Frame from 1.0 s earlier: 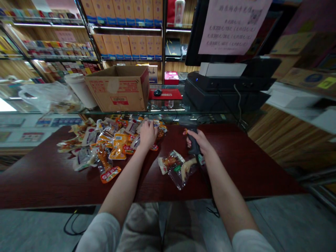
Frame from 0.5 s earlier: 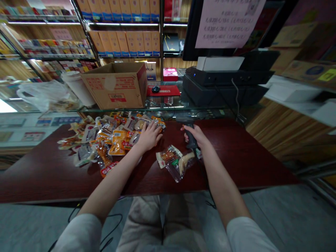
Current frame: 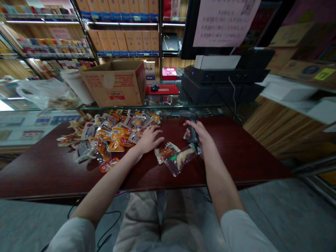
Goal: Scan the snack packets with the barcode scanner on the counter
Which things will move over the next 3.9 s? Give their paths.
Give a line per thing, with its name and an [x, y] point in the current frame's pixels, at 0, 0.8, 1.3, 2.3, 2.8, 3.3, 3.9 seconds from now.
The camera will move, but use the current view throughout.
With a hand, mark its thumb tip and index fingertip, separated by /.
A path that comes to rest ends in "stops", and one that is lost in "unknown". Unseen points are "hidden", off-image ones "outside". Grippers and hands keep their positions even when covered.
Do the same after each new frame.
black barcode scanner: [193, 132] [194, 132] [184, 136] [176, 131] [180, 125] [196, 136] [194, 138]
reddish-brown meat snack packet: [166, 152] [161, 123] [157, 121] [152, 120] stops
clear chicken foot packet with green label: [180, 160] [180, 160] [180, 160] [180, 160] [166, 140] [169, 133] [159, 132]
left hand: [162, 139]/[163, 133] [161, 129]/[157, 126] [159, 127]/[155, 125] [156, 126]/[153, 119] [173, 140]/[169, 130] [168, 141]/[166, 137] [157, 123]/[158, 126]
right hand: [185, 121]/[187, 122] [186, 120]/[188, 121] [175, 126]/[176, 125] [174, 121]/[173, 123] [176, 114]/[175, 116] [191, 127]/[190, 127] [190, 130]/[187, 130]

